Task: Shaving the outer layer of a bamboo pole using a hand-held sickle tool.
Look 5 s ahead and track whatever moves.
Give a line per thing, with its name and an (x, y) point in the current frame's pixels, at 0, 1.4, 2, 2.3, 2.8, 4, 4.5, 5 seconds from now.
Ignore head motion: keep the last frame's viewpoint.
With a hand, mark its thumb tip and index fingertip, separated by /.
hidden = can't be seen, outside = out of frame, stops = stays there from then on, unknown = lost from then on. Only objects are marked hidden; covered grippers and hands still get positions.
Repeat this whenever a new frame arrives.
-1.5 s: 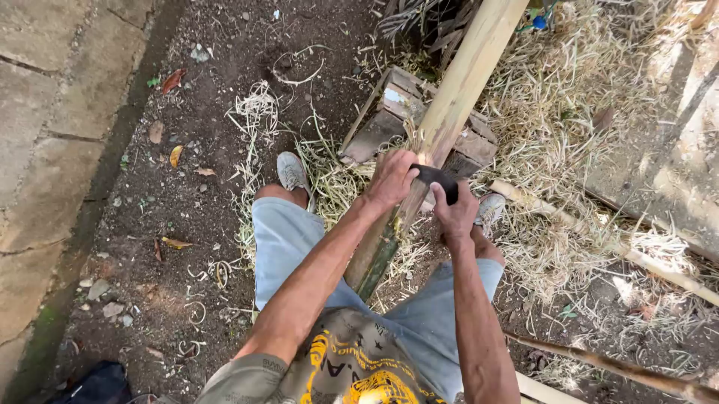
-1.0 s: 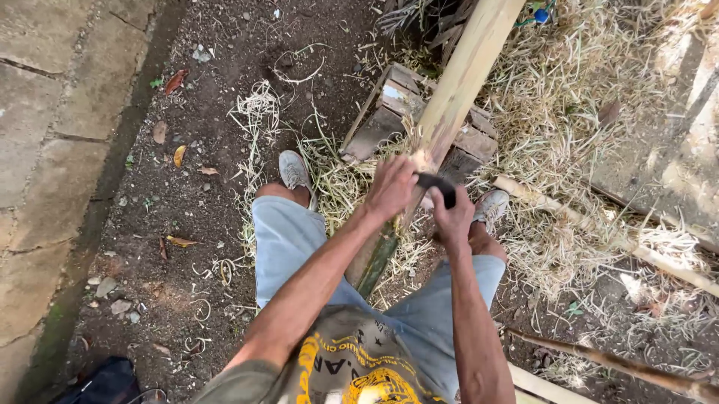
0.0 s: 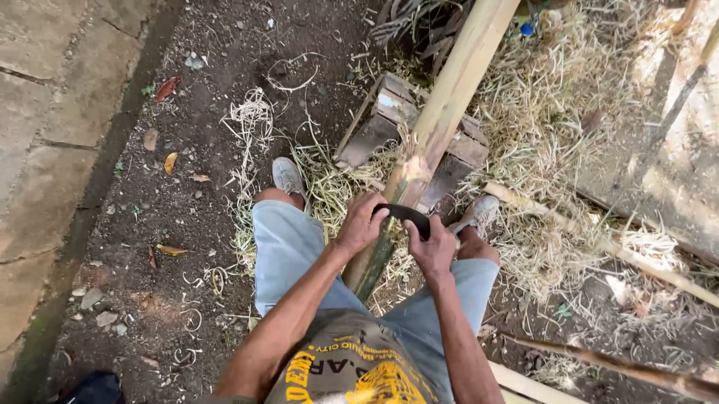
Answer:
curved dark sickle: (416, 218) (425, 177) (403, 217) (417, 193) (439, 180) (470, 173) (460, 185) (418, 214)
thick pale bamboo pole: (428, 144) (428, 144) (428, 144) (428, 144) (420, 150) (445, 132) (432, 143) (436, 143)
left hand: (389, 208)/(388, 211) (396, 172)/(395, 172) (374, 215)/(370, 215) (367, 201)/(366, 186) (393, 221)/(394, 204) (405, 249)/(393, 210) (399, 247)/(368, 212) (401, 216)/(397, 186)
right hand: (410, 218)/(426, 227) (417, 182)/(438, 186) (401, 227)/(416, 226) (413, 204)/(429, 209) (438, 196)/(445, 213) (467, 197)/(461, 210) (455, 204)/(450, 216) (411, 215)/(427, 216)

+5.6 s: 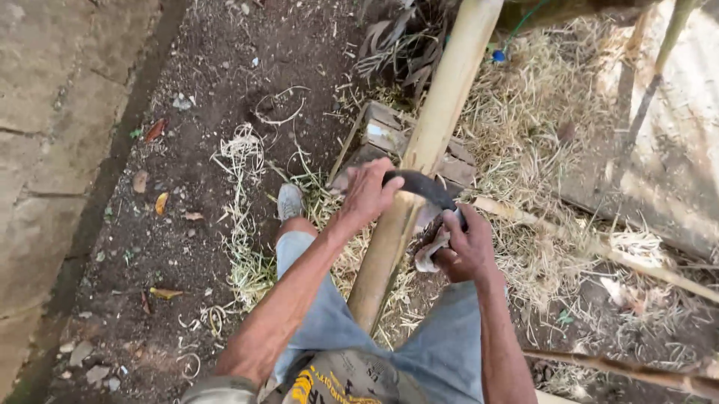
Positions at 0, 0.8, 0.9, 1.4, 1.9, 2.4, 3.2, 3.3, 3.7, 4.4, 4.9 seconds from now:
curved dark sickle: (433, 190) (427, 179) (432, 166) (430, 169) (431, 164) (432, 169) (429, 190) (436, 175) (441, 175) (421, 219) (421, 224)
left hand: (401, 182)/(392, 180) (406, 171)/(394, 171) (410, 160)/(394, 162) (405, 162)/(388, 167) (409, 161)/(392, 160) (412, 161)/(396, 162) (414, 176)/(400, 178) (424, 166)/(408, 167) (424, 168)/(413, 165) (402, 211)/(391, 209) (395, 214)/(384, 214)
right hand: (442, 214)/(449, 213) (437, 197)/(442, 214) (441, 184)/(450, 200) (440, 188)/(451, 206) (439, 189)/(451, 204) (441, 190)/(451, 203) (437, 210)/(440, 220) (445, 197)/(449, 212) (447, 198)/(449, 207) (430, 236)/(430, 247) (428, 237)/(432, 245)

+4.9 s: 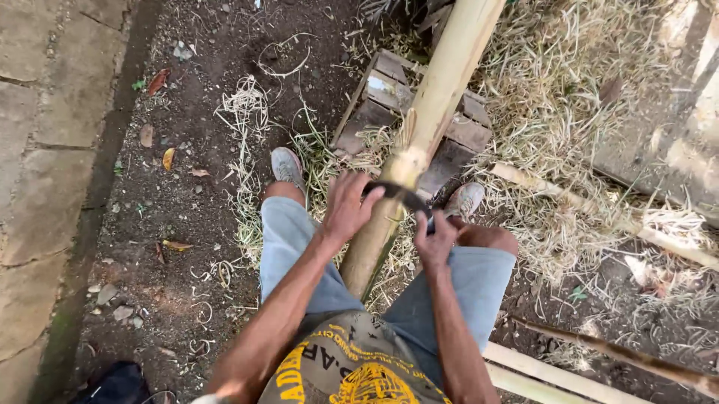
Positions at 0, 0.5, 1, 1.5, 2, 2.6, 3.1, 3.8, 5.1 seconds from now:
curved dark sickle: (411, 200) (422, 165) (420, 165) (417, 175) (412, 187) (396, 217) (408, 199) (398, 203) (415, 195)
thick pale bamboo pole: (418, 149) (418, 149) (418, 149) (418, 149) (418, 149) (418, 149) (418, 149) (418, 149) (443, 138)
left hand: (381, 189)/(371, 188) (391, 158)/(379, 157) (389, 159)/(381, 158) (384, 170)/(377, 175) (380, 181)/(371, 183) (364, 208)/(353, 207) (378, 192)/(371, 188) (408, 341)/(391, 333) (399, 271)/(372, 237)
right hand: (420, 213)/(425, 221) (435, 179)/(443, 175) (434, 184)/(445, 178) (431, 189)/(441, 184) (426, 200)/(435, 196) (409, 232)/(419, 226) (421, 217)/(430, 215) (397, 235)/(422, 222) (403, 232)/(410, 241)

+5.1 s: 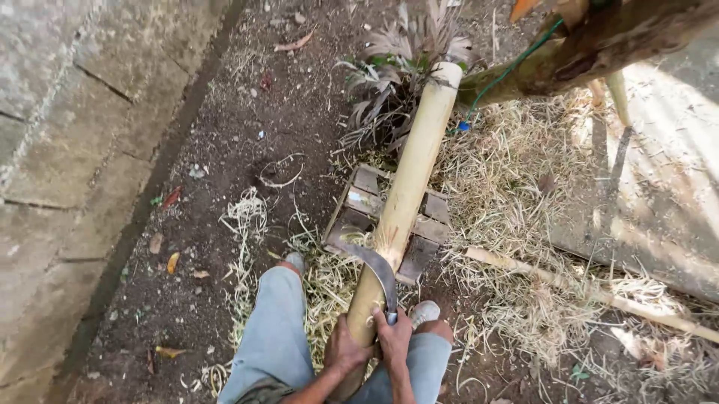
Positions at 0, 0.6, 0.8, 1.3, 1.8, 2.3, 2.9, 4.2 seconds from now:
curved dark sickle: (383, 270) (378, 267) (377, 267) (378, 263) (460, 256) (394, 228) (373, 280) (394, 247)
thick pale bamboo pole: (398, 220) (391, 230) (386, 232) (388, 235) (388, 236) (378, 238) stops
left hand: (375, 347)/(347, 315) (375, 342)/(341, 310) (380, 342)/(342, 312) (379, 338)/(345, 307) (358, 325)/(334, 291) (367, 218)/(362, 200) (345, 273)/(346, 268) (361, 243)/(360, 243)
right hand: (376, 307)/(383, 315) (372, 301)/(383, 311) (372, 301)/(383, 308) (377, 294)/(386, 303) (431, 281)/(442, 294) (403, 241)/(412, 233) (382, 293)/(397, 288) (407, 261)/(420, 256)

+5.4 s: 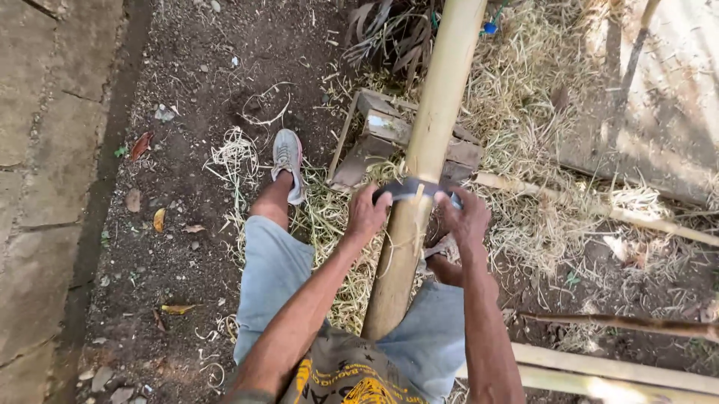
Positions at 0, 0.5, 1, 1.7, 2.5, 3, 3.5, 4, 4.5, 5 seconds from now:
curved dark sickle: (424, 187) (415, 208) (423, 189) (426, 183) (433, 185) (423, 216) (422, 220) (428, 196) (425, 216) (411, 231)
left hand: (389, 195)/(380, 201) (377, 211)/(376, 205) (386, 192)/(387, 192) (389, 188)/(384, 186) (398, 190)/(391, 190) (387, 220)/(385, 221) (388, 222)/(387, 216) (397, 197)/(390, 191) (391, 218)/(383, 217) (380, 235)/(379, 232)
right hand: (441, 196)/(451, 188) (432, 213)/(445, 207) (437, 201)/(453, 195) (437, 192)/(453, 189) (445, 195)/(460, 195) (435, 227)/(447, 221) (434, 230)/(446, 224) (443, 208)/(450, 201) (438, 226)/(448, 219) (428, 241)/(428, 230)

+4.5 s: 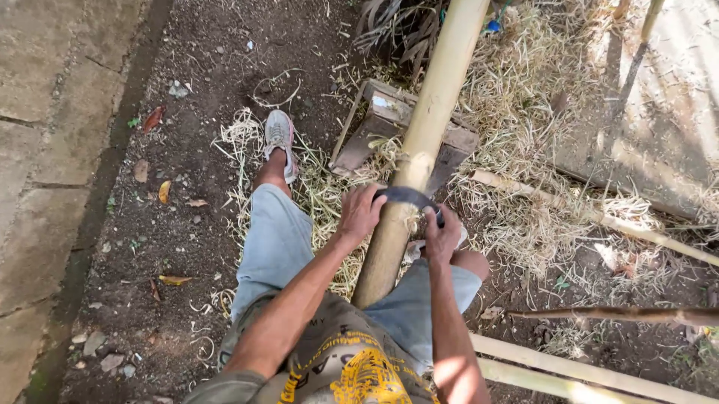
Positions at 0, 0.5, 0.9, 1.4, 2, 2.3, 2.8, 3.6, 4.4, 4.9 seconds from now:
curved dark sickle: (416, 199) (402, 212) (420, 169) (417, 170) (395, 213) (400, 206) (424, 177) (426, 162) (420, 162) (406, 214)
left hand: (383, 199)/(375, 198) (371, 214)/(370, 211) (391, 168)/(385, 167) (389, 173)/(386, 174) (370, 212)/(368, 211) (371, 205)/(366, 204) (397, 176)/(394, 176) (397, 166)/(392, 166) (391, 168)/(386, 173) (378, 218)/(373, 215)
right hand: (428, 210)/(438, 204) (417, 223)/(418, 213) (422, 179)/(441, 188) (420, 180)/(436, 187) (397, 221)/(413, 230) (401, 215)/(419, 221) (423, 185)/(444, 198) (430, 168)/(442, 158) (426, 170)/(435, 165) (415, 225)/(428, 218)

